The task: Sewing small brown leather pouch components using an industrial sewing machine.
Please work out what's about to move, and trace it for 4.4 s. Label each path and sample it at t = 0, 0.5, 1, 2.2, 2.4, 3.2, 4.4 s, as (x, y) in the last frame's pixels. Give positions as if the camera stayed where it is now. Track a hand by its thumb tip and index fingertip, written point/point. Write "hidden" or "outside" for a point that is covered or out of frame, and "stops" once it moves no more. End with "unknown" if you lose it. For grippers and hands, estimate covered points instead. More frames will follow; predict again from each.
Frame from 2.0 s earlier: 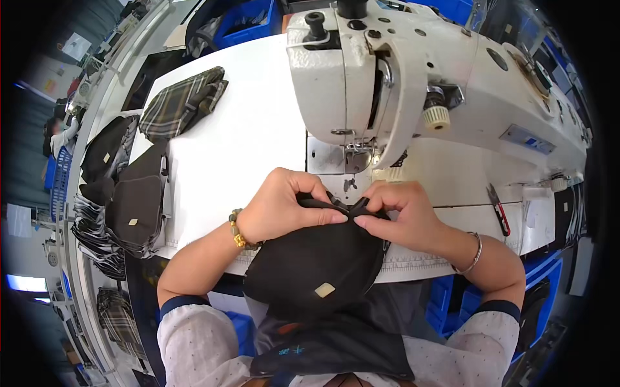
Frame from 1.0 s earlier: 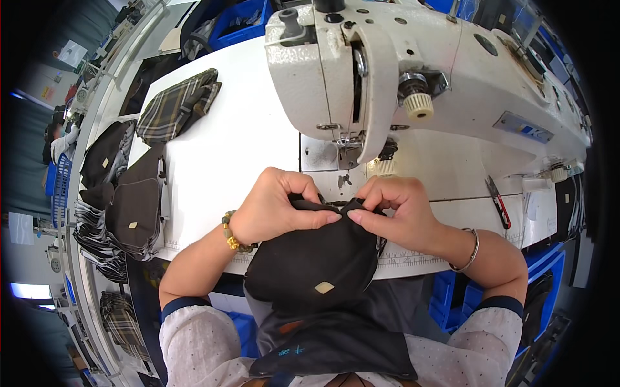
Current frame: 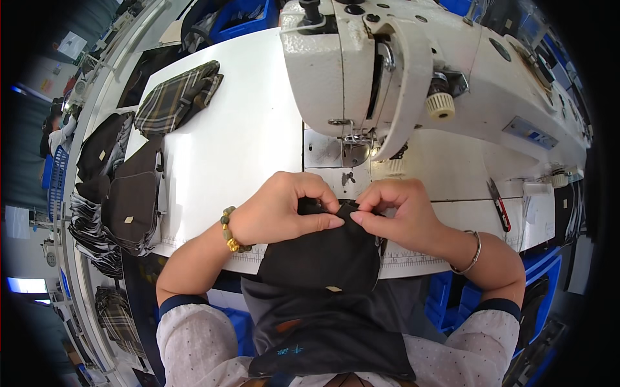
dark brown pouch panel with gold tag: (322, 252) (325, 251) (311, 239) (318, 237) (311, 252) (272, 196) (278, 171)
left hand: (336, 225)/(331, 214) (340, 220)/(337, 209) (320, 193)/(318, 189) (322, 187)/(318, 187) (328, 201)/(327, 202) (319, 146)/(315, 140) (333, 124)/(351, 105)
right hand: (355, 216)/(364, 218) (354, 219)/(363, 219) (356, 219)/(366, 216) (362, 215)/(355, 198) (373, 249)/(357, 234) (336, 187)/(328, 180) (367, 183)/(342, 158)

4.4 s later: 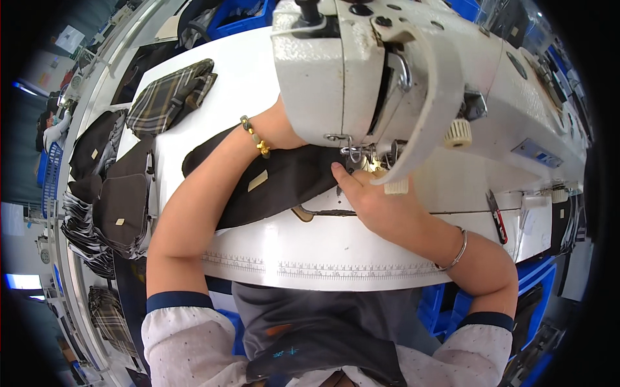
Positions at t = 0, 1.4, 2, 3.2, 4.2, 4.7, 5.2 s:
dark brown pouch panel with gold tag: (271, 177) (251, 159) (246, 155) (255, 157) stops
left hand: (330, 130)/(349, 111) (292, 208)/(316, 183) (303, 172)/(316, 166) (319, 193)/(329, 181) (319, 185)/(334, 167) (324, 186)/(334, 168) (323, 184)/(336, 164)
right hand: (363, 192)/(338, 166) (355, 188)/(336, 164) (350, 215)/(330, 197) (351, 224)/(333, 202) (347, 214)/(330, 195) stops

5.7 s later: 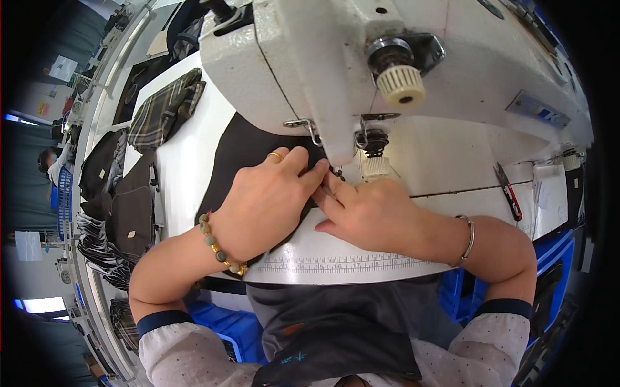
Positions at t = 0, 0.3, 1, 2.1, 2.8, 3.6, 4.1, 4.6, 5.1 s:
dark brown pouch panel with gold tag: (254, 160) (261, 168) (254, 159) (281, 184) (283, 177) (283, 196) (283, 177) (295, 163) (284, 167)
left hand: (297, 189)/(314, 163) (310, 189)/(320, 177) (291, 194)/(316, 157) (306, 231)/(330, 185) (307, 226)/(332, 175) (304, 255)/(332, 207) (310, 234)/(336, 186) (280, 189)/(285, 176) (303, 224)/(318, 203)
right hand: (324, 228)/(320, 192) (325, 233)/(331, 202) (330, 228)/(331, 192) (338, 240)/(340, 223) (347, 221)/(340, 202) (345, 261)/(342, 239) (348, 242)/(342, 221) (346, 224)/(348, 210) (348, 245)/(346, 227)

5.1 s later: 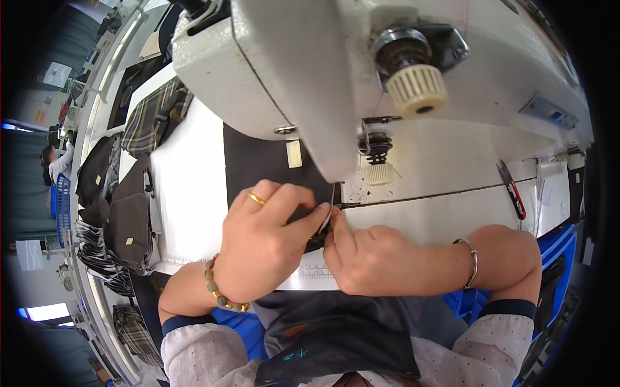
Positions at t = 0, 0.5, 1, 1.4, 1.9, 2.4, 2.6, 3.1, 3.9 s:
dark brown pouch panel with gold tag: (281, 169) (281, 171) (274, 153) (250, 125) (249, 117) (252, 126) (253, 125) (257, 138) (250, 132)
left hand: (302, 228)/(316, 207) (311, 234)/(338, 213) (310, 213)/(336, 193) (301, 174)/(323, 156) (298, 176)/(313, 165) (305, 183)/(315, 170) (309, 177)/(319, 163) (309, 188)/(330, 171) (309, 167)/(322, 150)
right hand: (349, 248)/(347, 230) (353, 261)/(348, 242) (350, 240)/(347, 225) (348, 204)/(337, 185) (343, 217)/(326, 197) (344, 226)/(329, 205) (344, 225)/(331, 205) (343, 225)/(329, 206) (347, 214)/(338, 197)

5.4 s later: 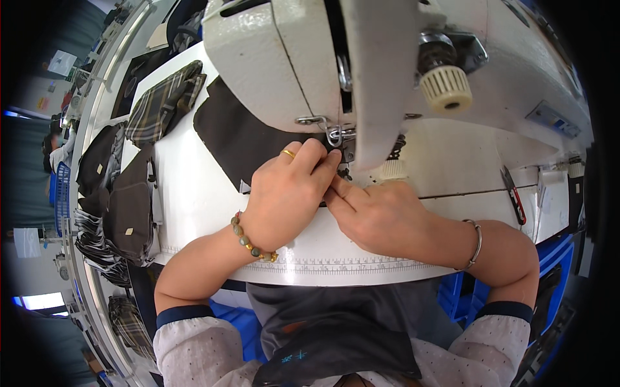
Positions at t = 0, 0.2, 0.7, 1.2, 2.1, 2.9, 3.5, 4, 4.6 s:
dark brown pouch panel with gold tag: (260, 140) (261, 142) (259, 139) (262, 139) (253, 145) (282, 245) (279, 250) (293, 249) (295, 243)
left hand: (320, 178)/(332, 156) (316, 182)/(333, 151) (323, 178)/(335, 152) (310, 188)/(325, 162) (323, 181)/(335, 155) (317, 193)/(300, 157) (297, 204)/(287, 167) (312, 216)/(312, 195) (319, 211)/(320, 194)
right hand: (348, 212)/(340, 192) (347, 211)/(335, 194) (348, 213)/(343, 200) (345, 212)/(342, 199) (353, 205)/(351, 197) (327, 230)/(348, 194) (339, 212)/(357, 213) (341, 218)/(359, 215) (342, 211)/(360, 212)

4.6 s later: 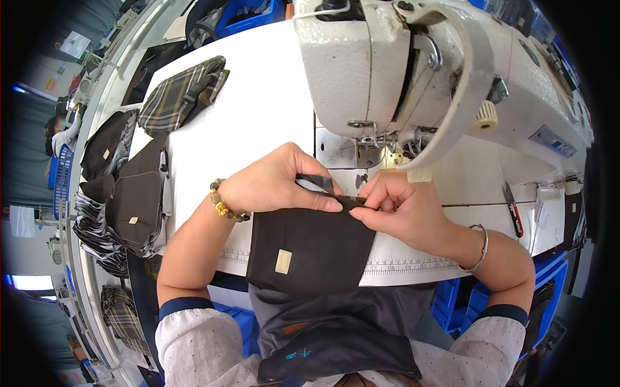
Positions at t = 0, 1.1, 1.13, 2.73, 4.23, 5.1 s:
dark brown pouch panel with gold tag: (310, 242) (309, 243) (308, 243) (268, 148) (283, 188) (296, 197)
left hand: (336, 212)/(337, 196) (339, 209)/(341, 200) (339, 210)/(341, 200) (336, 163)/(342, 144) (337, 186)/(349, 164) (311, 280)/(315, 272)
right hand: (357, 214)/(374, 215) (355, 214)/(364, 211) (355, 214)/(364, 212) (374, 179)/(362, 159) (377, 193)/(363, 173) (361, 255)/(366, 251)

